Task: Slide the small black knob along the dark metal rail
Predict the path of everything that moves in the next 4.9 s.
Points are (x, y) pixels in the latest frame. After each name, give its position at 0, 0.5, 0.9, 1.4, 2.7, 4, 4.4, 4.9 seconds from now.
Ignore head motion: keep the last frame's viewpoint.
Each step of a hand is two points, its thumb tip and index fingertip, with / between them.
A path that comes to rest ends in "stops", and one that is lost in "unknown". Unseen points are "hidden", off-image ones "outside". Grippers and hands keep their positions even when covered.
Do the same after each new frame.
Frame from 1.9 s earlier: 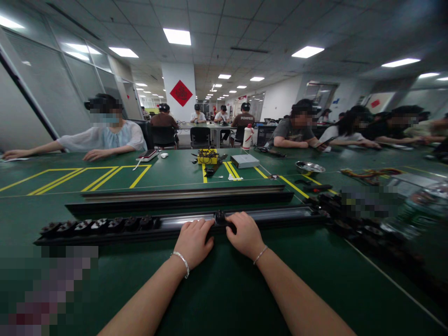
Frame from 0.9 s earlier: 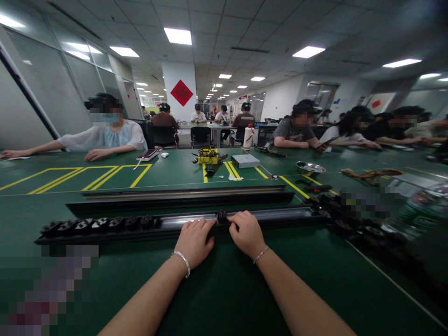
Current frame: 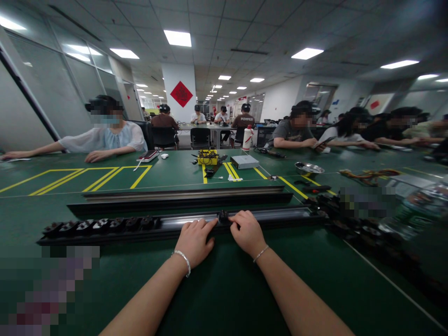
right hand: (235, 222)/(228, 221) (238, 224)/(229, 219) (240, 230)/(229, 218) stops

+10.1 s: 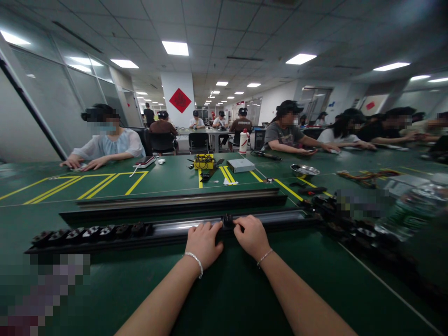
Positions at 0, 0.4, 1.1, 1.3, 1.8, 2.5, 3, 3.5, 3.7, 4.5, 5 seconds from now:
left hand: (220, 242)/(222, 226) (220, 243)/(222, 226) (223, 243)/(224, 227) (223, 243)/(225, 226) (224, 243)/(226, 226) (225, 243)/(227, 225) (225, 243)/(227, 225) (226, 243)/(228, 224) (226, 244)/(228, 224) (229, 243)/(227, 220) (233, 241)/(228, 221)
right hand: (238, 225)/(232, 225) (238, 225)/(232, 224) (238, 225)/(233, 225) (239, 225)/(234, 226) (240, 224)/(235, 226) (242, 223)/(238, 227) (243, 223)/(240, 226) (244, 223)/(241, 226) (244, 223)/(240, 226) (249, 232)/(239, 222) (250, 231)/(239, 223)

